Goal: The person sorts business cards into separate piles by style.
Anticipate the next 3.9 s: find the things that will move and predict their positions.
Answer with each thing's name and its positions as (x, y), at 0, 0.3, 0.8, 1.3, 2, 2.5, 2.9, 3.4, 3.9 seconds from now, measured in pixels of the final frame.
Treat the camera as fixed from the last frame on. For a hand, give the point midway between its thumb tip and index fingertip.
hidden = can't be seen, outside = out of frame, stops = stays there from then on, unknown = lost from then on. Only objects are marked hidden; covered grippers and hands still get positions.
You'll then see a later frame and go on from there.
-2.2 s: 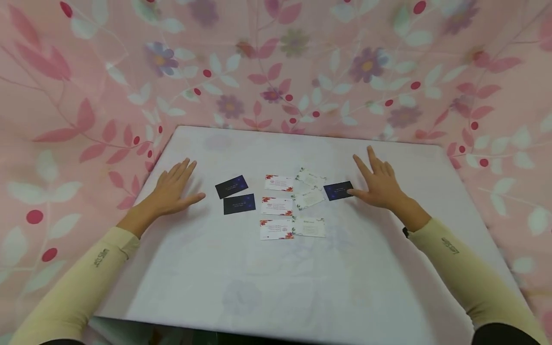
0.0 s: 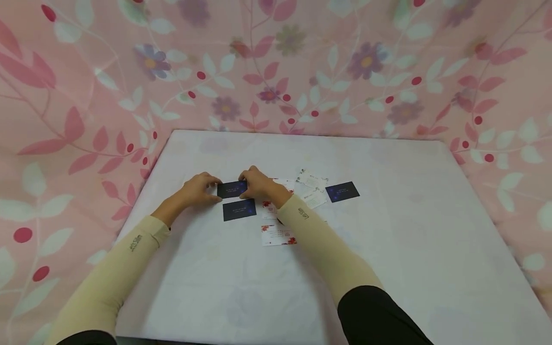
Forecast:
left hand: (219, 192) (221, 187) (222, 182) stops

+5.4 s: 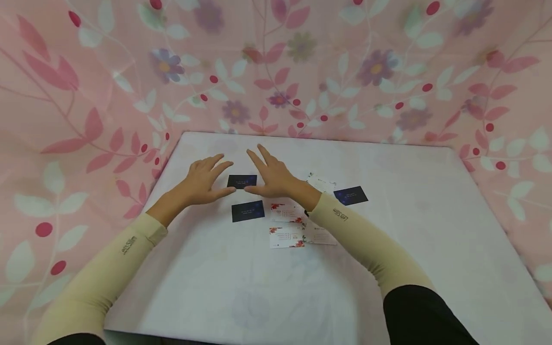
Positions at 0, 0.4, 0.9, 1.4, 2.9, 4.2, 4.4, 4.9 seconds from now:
left hand: (230, 177) (228, 189) (226, 197) (233, 216) (237, 212) (238, 214) (237, 214) (233, 214)
right hand: (244, 170) (260, 183) (273, 198) (272, 214) (245, 209) stops

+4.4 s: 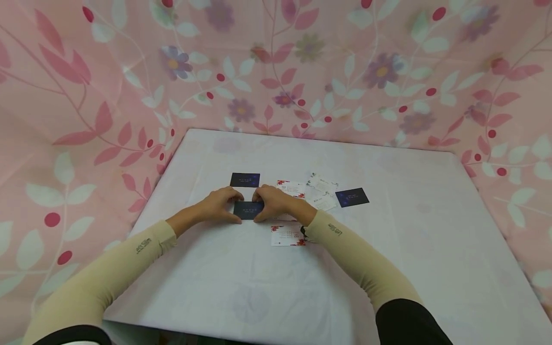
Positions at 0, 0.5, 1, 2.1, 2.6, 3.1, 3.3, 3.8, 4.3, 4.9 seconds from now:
dark blue business card: (248, 210) (246, 209) (245, 206) (243, 203) (243, 197) (242, 188) (244, 184) stops
left hand: (240, 211) (236, 211) (235, 209) (233, 205) (233, 199) (232, 189) (232, 185) (235, 180) stops
right hand: (251, 211) (250, 210) (250, 208) (249, 204) (248, 200) (249, 189) (249, 186) (250, 181) stops

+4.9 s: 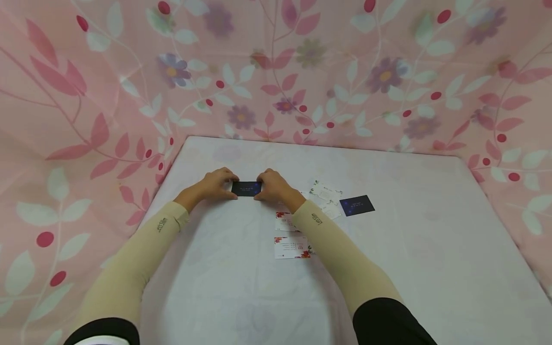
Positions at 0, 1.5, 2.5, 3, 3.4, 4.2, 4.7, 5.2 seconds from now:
left hand: (236, 189) (234, 182) (221, 198) (221, 199) (230, 202) (295, 191) (351, 199) (359, 200)
right hand: (253, 190) (254, 177) (368, 210) (394, 224) (397, 226) (390, 220) (376, 205) (366, 198)

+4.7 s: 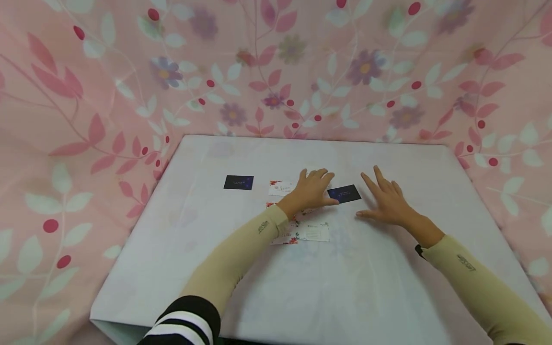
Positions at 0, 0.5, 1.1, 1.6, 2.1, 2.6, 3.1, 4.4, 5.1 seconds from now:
dark blue business card: (344, 195) (344, 195) (346, 194) (346, 193) (348, 193) (348, 195) (349, 197) (299, 195) (257, 183)
left hand: (335, 190) (343, 191) (338, 197) (338, 197) (340, 195) (341, 196) (344, 196) (289, 197) (247, 185)
right hand: (359, 195) (351, 188) (346, 192) (348, 194) (349, 193) (354, 188) (354, 196) (304, 198) (261, 185)

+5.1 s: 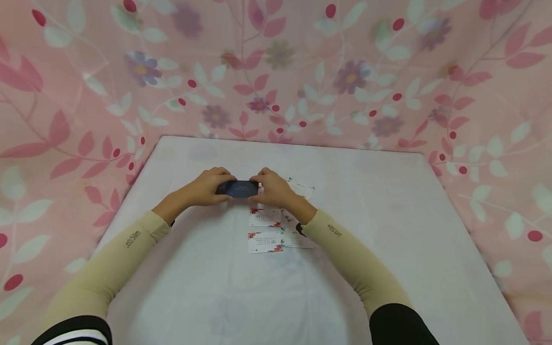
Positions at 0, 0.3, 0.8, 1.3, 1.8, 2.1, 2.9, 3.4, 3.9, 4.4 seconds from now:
dark blue business card: (241, 189) (230, 186) (221, 183) (220, 187) stops
left hand: (231, 190) (218, 187) (209, 184) (210, 188) (208, 186) (208, 187) (209, 182) (202, 191) (211, 209) (231, 194)
right hand: (246, 191) (232, 187) (225, 185) (226, 190) (229, 188) (229, 189) (250, 175) (321, 190) (347, 205) (320, 195)

